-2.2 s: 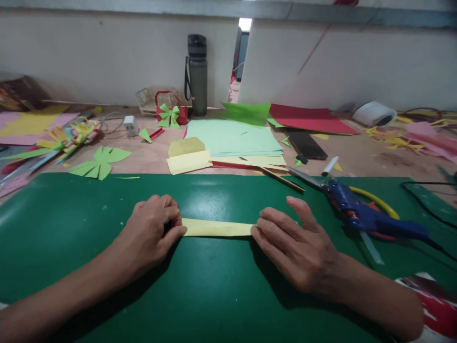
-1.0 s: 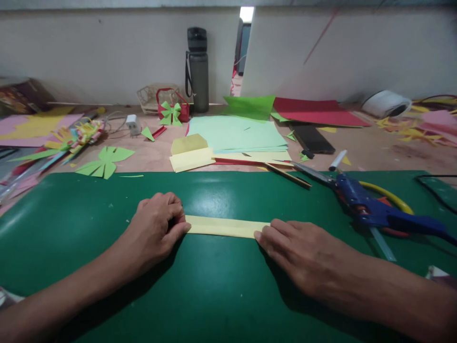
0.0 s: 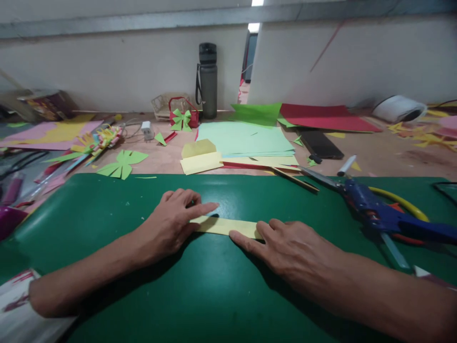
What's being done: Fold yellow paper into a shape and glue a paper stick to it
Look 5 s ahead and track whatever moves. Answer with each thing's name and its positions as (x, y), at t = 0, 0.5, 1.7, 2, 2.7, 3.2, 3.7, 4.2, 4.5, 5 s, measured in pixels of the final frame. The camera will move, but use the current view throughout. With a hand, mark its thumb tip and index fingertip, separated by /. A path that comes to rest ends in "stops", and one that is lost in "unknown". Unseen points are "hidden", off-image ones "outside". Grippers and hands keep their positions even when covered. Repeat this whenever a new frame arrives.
long folded yellow paper strip: (234, 228) (244, 228) (247, 231) (248, 228) (240, 229) (242, 231) (263, 234) (263, 227) (263, 230) (259, 234)
left hand: (198, 218)/(214, 210) (205, 226)/(241, 240) (226, 227)/(216, 237) (242, 237)/(222, 241) (213, 234)/(189, 240) (176, 216)/(158, 230) (259, 251)/(250, 244) (251, 236)/(247, 241) (251, 239)/(248, 244) (245, 235)/(244, 246)
right hand: (273, 249)/(234, 235) (282, 254)/(248, 239) (268, 242)/(250, 240) (266, 241)/(256, 241) (268, 244)/(252, 239) (271, 245)/(259, 239) (299, 249)/(288, 241) (297, 240)/(293, 245) (295, 241)/(291, 246) (296, 238)/(300, 253)

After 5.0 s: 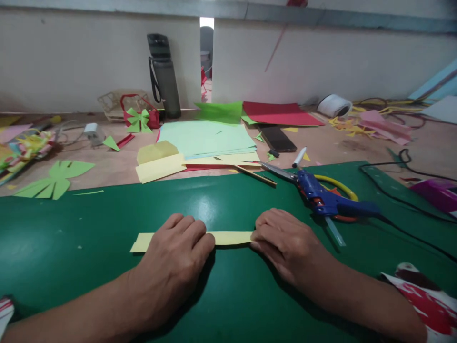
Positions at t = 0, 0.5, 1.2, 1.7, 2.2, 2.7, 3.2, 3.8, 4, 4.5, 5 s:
long folded yellow paper strip: (220, 238) (217, 235) (216, 235) (215, 235) (215, 233) (216, 234) (222, 236) (216, 235) (218, 235) (218, 235) (210, 237)
left hand: (204, 243)/(206, 254) (210, 228)/(199, 245) (206, 226)/(193, 240) (200, 226)/(194, 240) (207, 239)/(233, 233) (204, 240)/(221, 239) (201, 233)/(222, 237) (203, 238)/(214, 237) (201, 236)/(213, 236) (198, 237)/(211, 235) (198, 243)/(203, 241)
right hand: (254, 236)/(260, 250) (258, 227)/(263, 241) (258, 225)/(263, 237) (256, 223)/(262, 236) (257, 233)/(234, 230) (251, 246)/(227, 237) (289, 246)/(263, 239) (238, 241)/(227, 236) (255, 244)/(251, 246) (261, 227)/(253, 232) (218, 244)/(234, 242)

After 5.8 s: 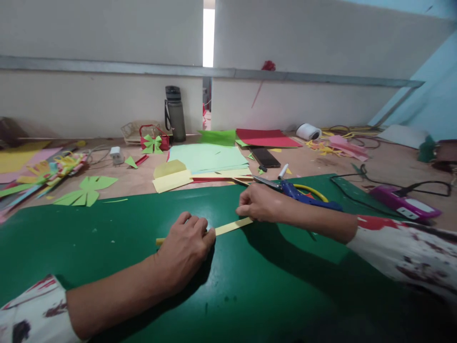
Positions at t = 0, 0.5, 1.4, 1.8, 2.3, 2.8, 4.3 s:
long folded yellow paper strip: (219, 231) (219, 231) (225, 232) (223, 232) (207, 234) (199, 232) (202, 231)
left hand: (208, 237)/(212, 235) (208, 237)/(212, 236) (213, 236)/(224, 226) (211, 237)/(223, 225) (190, 237)/(189, 248) (174, 231)/(172, 243) (169, 228)/(188, 213)
right hand: (240, 213)/(246, 218) (228, 226)/(239, 226) (227, 234)/(226, 231) (227, 233)/(230, 233) (227, 231)/(235, 237) (224, 222)/(231, 232) (227, 221)/(231, 225)

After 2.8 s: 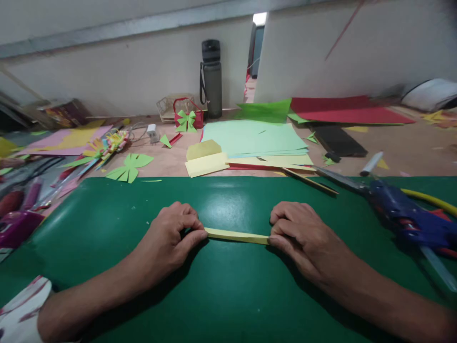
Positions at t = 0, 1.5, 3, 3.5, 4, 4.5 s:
long folded yellow paper strip: (234, 236) (238, 235) (248, 221) (241, 217) (251, 219) (252, 219)
left hand: (205, 229)/(202, 240) (199, 222)/(222, 209) (248, 277)/(244, 218) (203, 240)/(199, 204) (252, 226)/(235, 224) (253, 224)/(233, 224)
right hand: (270, 233)/(279, 247) (273, 229)/(279, 237) (264, 216)/(265, 220) (262, 215)/(261, 220) (263, 213)/(267, 217) (262, 213)/(265, 217)

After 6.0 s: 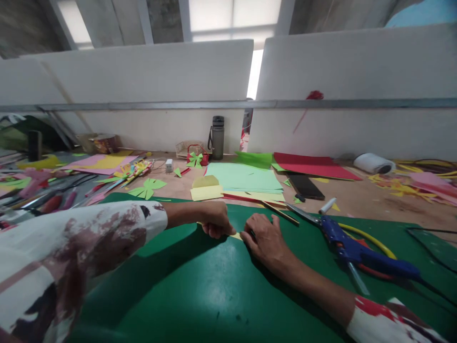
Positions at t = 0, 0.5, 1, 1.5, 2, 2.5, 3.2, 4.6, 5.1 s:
long folded yellow paper strip: (236, 235) (230, 233) (230, 232) (244, 236) (248, 236) (209, 224) (231, 202) (278, 208) (299, 210)
left hand: (236, 236)/(223, 237) (207, 226)/(205, 226) (212, 210)/(206, 214) (235, 241)/(234, 240) (244, 242)/(238, 241) (241, 235)/(246, 240) (234, 209)/(232, 220) (245, 225)/(243, 239) (218, 191)/(219, 196)
right hand: (245, 231)/(247, 236) (245, 231)/(247, 236) (249, 239)/(242, 242) (255, 239)/(250, 246) (261, 245)/(256, 251) (261, 236)/(252, 235) (292, 213)/(284, 226) (278, 203)/(284, 225) (264, 214)/(273, 237)

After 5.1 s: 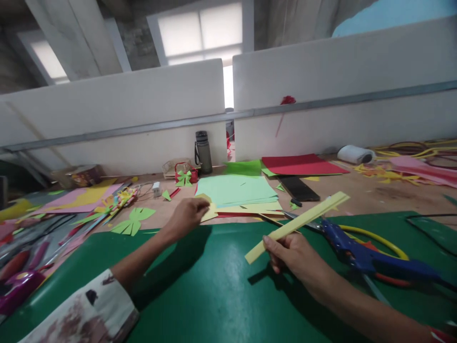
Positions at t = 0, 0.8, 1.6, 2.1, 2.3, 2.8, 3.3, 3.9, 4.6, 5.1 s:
long folded yellow paper strip: (296, 224) (288, 223) (285, 222) (265, 235) stops
folded yellow paper with flap: (207, 207) (197, 220) (238, 236) (252, 236) (256, 240) (256, 240) (255, 241) (247, 238) (257, 245) (232, 225)
left hand: (210, 213)/(211, 217) (203, 211)/(202, 206) (232, 237)/(229, 230) (238, 246)/(242, 245) (241, 254)/(247, 256) (244, 254)/(250, 257) (248, 253)/(255, 260) (245, 256)/(267, 246) (245, 255)/(262, 244) (225, 237)/(229, 221)
right hand: (261, 235)/(275, 260) (255, 240)/(267, 261) (256, 243)/(272, 256) (274, 247)/(269, 243) (270, 250)/(268, 247) (270, 253)/(272, 252) (267, 254)/(268, 259) (266, 257)/(253, 260) (341, 256)/(337, 256) (384, 266)/(351, 235)

